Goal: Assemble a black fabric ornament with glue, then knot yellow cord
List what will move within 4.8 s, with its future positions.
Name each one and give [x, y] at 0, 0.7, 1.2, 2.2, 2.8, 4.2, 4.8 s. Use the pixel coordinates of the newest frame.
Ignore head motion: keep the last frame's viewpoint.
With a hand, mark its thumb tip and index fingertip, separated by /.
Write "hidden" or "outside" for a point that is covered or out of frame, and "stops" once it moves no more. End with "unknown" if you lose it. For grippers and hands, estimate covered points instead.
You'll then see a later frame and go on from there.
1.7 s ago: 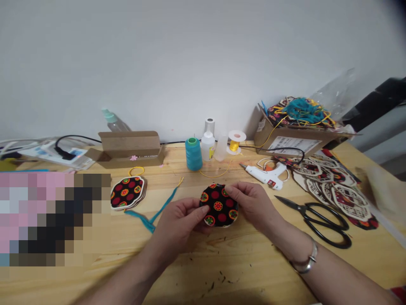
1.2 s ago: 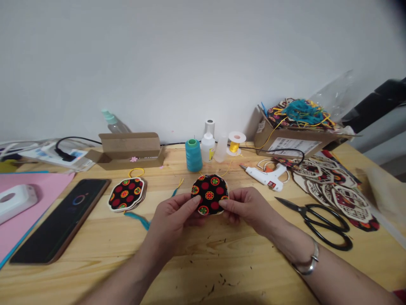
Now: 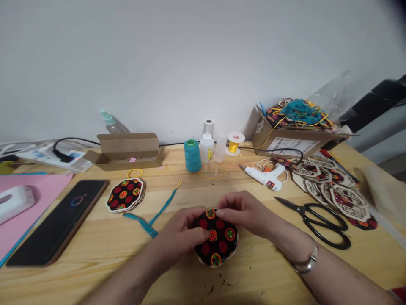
black patterned fabric ornament: [215, 238] [212, 224] [209, 225] [205, 224] stops
black scissors: [310, 218] [310, 218] [308, 214] [233, 204] [236, 202] [236, 199] [240, 196]
left hand: [214, 234]/[218, 227] [210, 214]/[213, 197] [208, 211]/[209, 197] [207, 208]/[208, 198] stops
right hand: [217, 212]/[216, 216] [216, 201]/[218, 207] [318, 217]/[313, 215] [236, 211]/[235, 194] [239, 209]/[242, 197] [239, 201]/[245, 196] [239, 205]/[246, 196]

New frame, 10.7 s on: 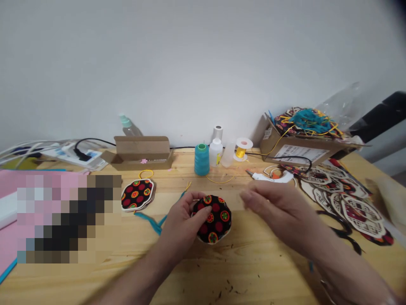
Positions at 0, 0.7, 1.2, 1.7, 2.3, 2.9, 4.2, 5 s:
black patterned fabric ornament: [212, 219] [216, 228] [214, 225] [216, 236] [218, 222] [218, 222] [214, 234] [213, 238]
left hand: [213, 207]/[207, 199] [219, 209]/[219, 209] [214, 204]/[215, 208] [219, 211]/[220, 219] [216, 208]/[221, 203] [217, 207]/[220, 202] [220, 215]/[221, 220] [218, 218]/[222, 226]
right hand: [242, 215]/[242, 218] [223, 214]/[223, 219] [224, 208]/[227, 216] [225, 216]/[227, 221] [230, 191]/[231, 212] [227, 204]/[231, 216] [227, 211]/[222, 210] [223, 219]/[219, 219]

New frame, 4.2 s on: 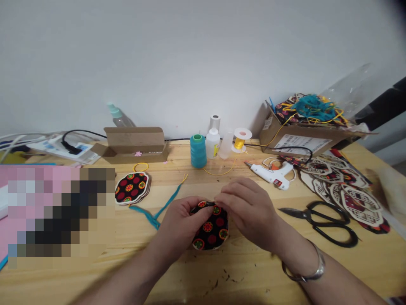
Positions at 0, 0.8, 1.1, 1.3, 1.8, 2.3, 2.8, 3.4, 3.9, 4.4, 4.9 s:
black patterned fabric ornament: [209, 226] [208, 230] [208, 231] [208, 231] [208, 232] [203, 211] [205, 210] [202, 208] [203, 207] [203, 208] [213, 216]
left hand: [216, 207]/[217, 212] [214, 210]/[218, 218] [215, 212]/[220, 216] [215, 212]/[219, 216] [215, 212]/[221, 217] [205, 194]/[207, 191] [205, 192]/[207, 189] [208, 196]/[208, 191] [208, 196]/[209, 191] [209, 197]/[210, 192] [209, 196]/[214, 197]
right hand: [223, 203]/[217, 202] [219, 211]/[215, 211] [219, 210]/[215, 210] [219, 209]/[215, 210] [218, 210]/[215, 210] [221, 187]/[221, 206] [218, 201]/[219, 210] [224, 190]/[224, 200] [223, 197]/[220, 201] [222, 191]/[220, 193] [221, 195]/[222, 202]

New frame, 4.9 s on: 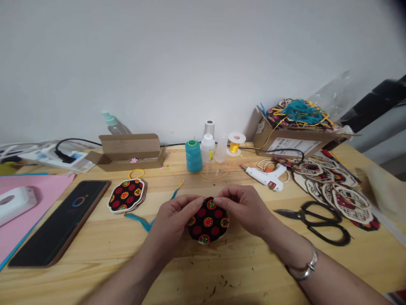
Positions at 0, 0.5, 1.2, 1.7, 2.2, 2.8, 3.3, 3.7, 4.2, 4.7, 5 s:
black patterned fabric ornament: [208, 221] [209, 225] [219, 203] [215, 205] [215, 212] [213, 210] stops
teal tassel with yellow cord: [173, 196] [173, 196] [173, 196] [173, 196] [173, 196] [173, 196] [175, 192] [176, 188] [210, 239] [210, 221] [204, 202]
left hand: [204, 201]/[209, 202] [206, 202]/[209, 207] [206, 201]/[206, 206] [204, 201]/[203, 207] [213, 226]/[204, 188] [206, 225]/[204, 188] [183, 193]/[181, 183] [178, 189]/[178, 191] [215, 215]/[213, 221] [213, 210]/[217, 219] [201, 201]/[203, 210]
right hand: [216, 200]/[217, 206] [214, 200]/[215, 206] [224, 182]/[222, 185] [219, 224]/[211, 182] [223, 232]/[211, 185] [223, 225]/[212, 185] [221, 198]/[221, 184] [224, 193]/[220, 189] [217, 207]/[209, 200] [214, 203]/[216, 207] [216, 209]/[216, 191]

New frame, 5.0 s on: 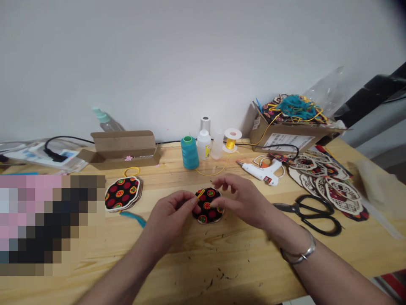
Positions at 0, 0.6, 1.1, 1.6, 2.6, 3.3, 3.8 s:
teal tassel with yellow cord: [199, 197] [197, 198] [195, 199] [194, 197] [206, 203] [208, 203] [209, 207]
left hand: [197, 197]/[199, 206] [188, 194]/[190, 201] [196, 200]/[200, 200] [195, 198]/[198, 200] [204, 205]/[209, 207] [206, 206]/[213, 212] [207, 209]/[213, 215]
right hand: [212, 204]/[212, 187] [213, 219]/[210, 179] [211, 205]/[208, 209] [215, 209]/[215, 204] [218, 214]/[219, 217] [215, 212]/[216, 215] [215, 210]/[213, 213]

